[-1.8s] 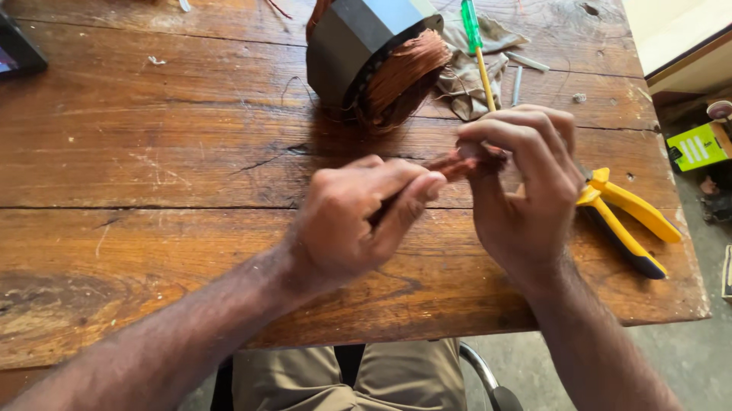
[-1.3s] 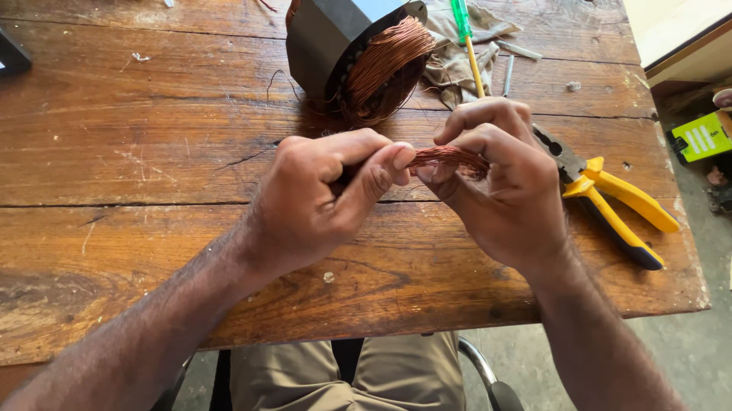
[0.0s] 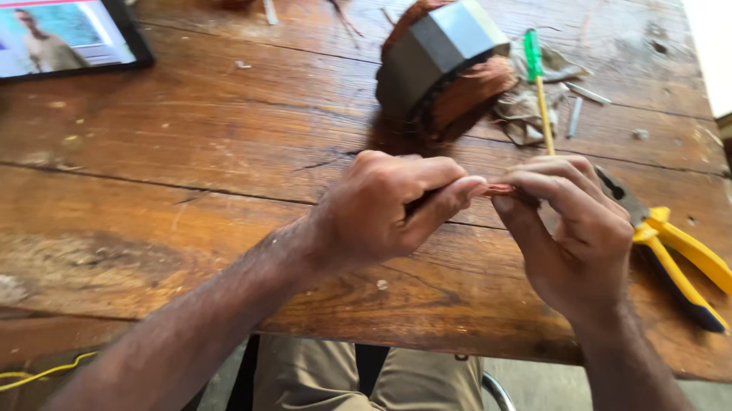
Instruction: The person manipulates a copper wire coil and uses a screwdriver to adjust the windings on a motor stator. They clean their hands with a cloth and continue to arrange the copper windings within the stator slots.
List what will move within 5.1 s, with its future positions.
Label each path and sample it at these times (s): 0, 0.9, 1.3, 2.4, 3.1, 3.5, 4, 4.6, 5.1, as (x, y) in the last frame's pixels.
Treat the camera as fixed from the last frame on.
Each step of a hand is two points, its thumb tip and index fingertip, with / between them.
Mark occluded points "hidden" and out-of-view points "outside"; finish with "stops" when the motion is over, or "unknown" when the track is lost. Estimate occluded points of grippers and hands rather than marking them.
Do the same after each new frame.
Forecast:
small copper wire coil loop: (489, 188) (500, 207) (494, 197) (470, 208) (474, 211) (480, 205) (467, 205) (482, 214) (488, 202)
left hand: (473, 194)/(468, 194) (482, 224)/(477, 219) (471, 193)/(466, 207) (454, 183)/(451, 212) (464, 195)/(459, 221) (460, 219)/(464, 212) (459, 189)/(459, 213) (467, 216)/(462, 220) (466, 214)/(461, 213)
right hand: (501, 197)/(508, 181) (536, 186)/(530, 182) (547, 191)/(577, 160) (498, 192)/(501, 187) (501, 199)/(512, 194) (506, 197)/(498, 204) (496, 196)/(508, 182) (524, 200)/(524, 174) (501, 202)/(504, 199)

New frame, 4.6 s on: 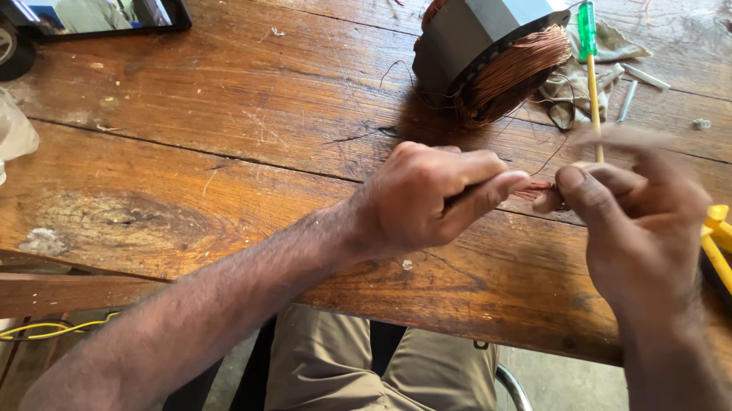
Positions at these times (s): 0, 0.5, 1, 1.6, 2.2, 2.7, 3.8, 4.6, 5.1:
small copper wire coil loop: (528, 190) (534, 178) (522, 173) (531, 185) (528, 169) (555, 151) (499, 202) (512, 192) (513, 197)
left hand: (516, 188)/(506, 195) (513, 188)/(504, 189) (507, 165)/(508, 168) (513, 204)/(503, 201) (484, 122)/(490, 172) (497, 157)/(508, 145) (509, 185)/(509, 190) (495, 163)/(503, 167) (499, 167)/(508, 162)
right hand: (577, 176)/(578, 149) (548, 180)/(551, 177) (544, 186)/(556, 151) (588, 196)/(574, 168) (550, 189)/(613, 134) (616, 166)/(669, 115) (529, 182)/(528, 166) (540, 159)/(541, 154) (529, 172)/(544, 178)

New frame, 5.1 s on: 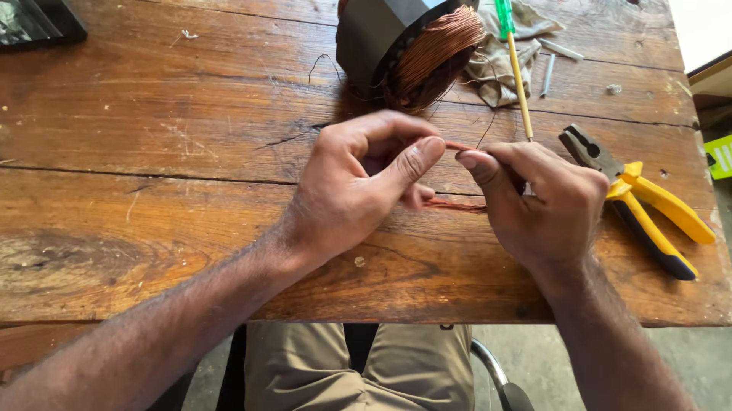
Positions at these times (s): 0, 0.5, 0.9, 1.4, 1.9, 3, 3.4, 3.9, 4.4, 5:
small copper wire coil loop: (455, 177) (457, 144) (454, 250) (421, 351) (422, 387) (375, 306) (422, 315) (435, 337) (431, 343) (419, 314)
left hand: (436, 150)/(446, 144) (435, 142)/(442, 159) (405, 270)/(438, 296) (397, 292)/(480, 263) (406, 340)/(492, 300) (311, 301)/(398, 258) (330, 309)/(351, 352) (321, 291)/(346, 357) outside/(513, 395) (420, 362)/(446, 327)
right hand: (467, 152)/(482, 156) (478, 185)/(506, 152) (432, 289)/(450, 262) (410, 402)/(421, 398) outside (477, 384)/(457, 307) (479, 333)/(491, 287) (523, 363)/(496, 283) (526, 362)/(512, 292) (520, 355)/(518, 310)

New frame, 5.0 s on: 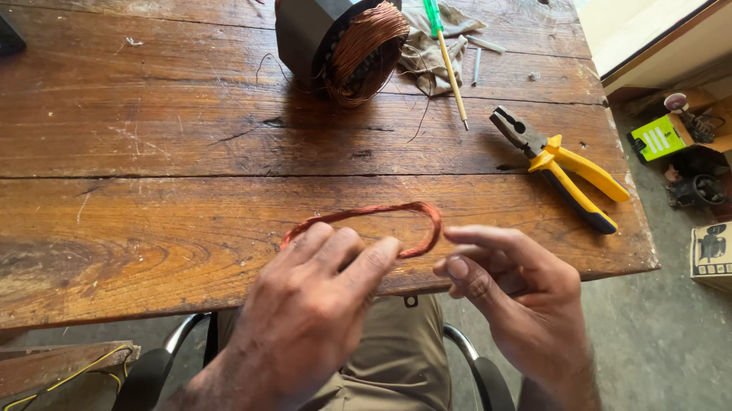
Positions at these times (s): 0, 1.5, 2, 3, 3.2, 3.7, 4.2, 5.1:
small copper wire coil loop: (363, 233) (394, 328) (377, 285) (415, 271) (447, 238) (373, 282) (350, 262) (389, 330)
left hand: (368, 276)/(386, 240) (415, 283)/(424, 328) (313, 232)/(346, 272) (328, 316)/(287, 280) (398, 398)/(369, 386) (423, 396)/(404, 311) (359, 307)/(379, 313) (324, 300)/(369, 268)
right hand: (457, 268)/(454, 233) (436, 300)/(424, 258) (427, 287)/(394, 276) (501, 251)/(472, 238) (531, 231)/(502, 221) (457, 274)/(426, 256) (418, 334)/(452, 270) (450, 309)/(425, 294)

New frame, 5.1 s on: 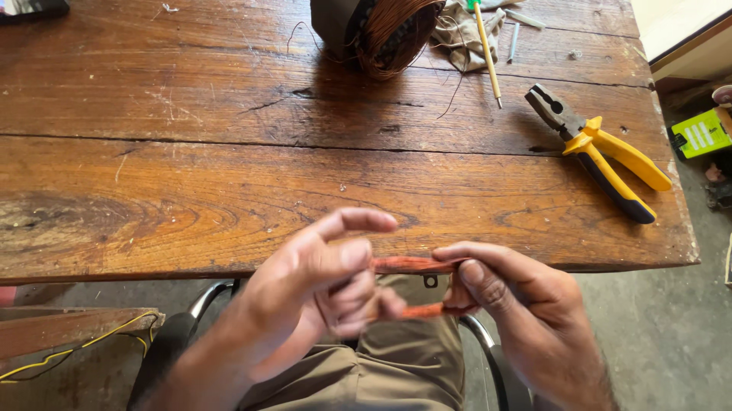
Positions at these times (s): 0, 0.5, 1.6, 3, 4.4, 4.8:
small copper wire coil loop: (412, 288) (410, 283) (413, 298) (430, 290) (414, 267) (411, 264)
left hand: (355, 246)/(396, 227) (374, 248)/(390, 254) (419, 265)/(440, 306) (391, 211)/(421, 242) (372, 198)/(401, 222) (371, 192)/(399, 216)
right hand: (473, 274)/(447, 260) (478, 281)/(463, 251) (471, 263)/(439, 248) (446, 273)/(427, 246) (437, 302)/(426, 256) (447, 286)/(450, 231)

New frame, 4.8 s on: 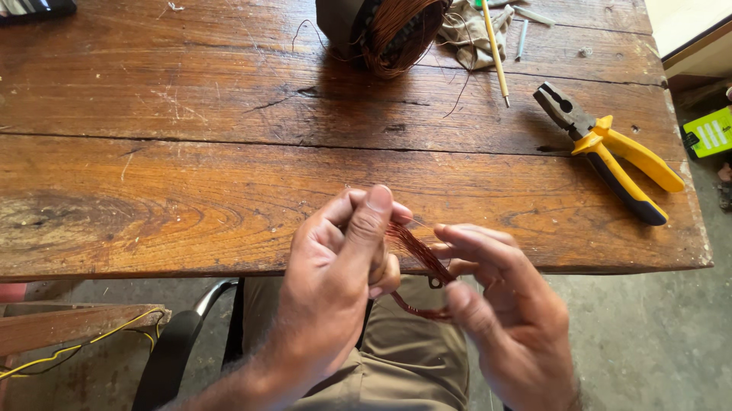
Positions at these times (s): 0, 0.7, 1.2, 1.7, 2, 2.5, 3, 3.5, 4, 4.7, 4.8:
small copper wire coil loop: (414, 269) (430, 284) (465, 184) (455, 81) (429, 69) (416, 71) (405, 40) (406, 53) (404, 49) (402, 58) (401, 57)
left hand: (374, 198)/(403, 221) (413, 219)/(435, 245) (479, 83)/(493, 127) (428, 0)/(456, 50) (427, 2)/(446, 28) outside/(421, 16) outside outside outside outside outside
right hand: (451, 292)/(454, 236) (459, 273)/(446, 250) (487, 207)/(489, 142) (457, 77)/(480, 65) (465, 34)/(469, 43) (452, 48)/(510, 21) (419, 48)/(423, 8) (415, 77)/(442, 33) (446, 50)/(494, 25) (419, 96)/(429, 53) (416, 69)/(430, 33)

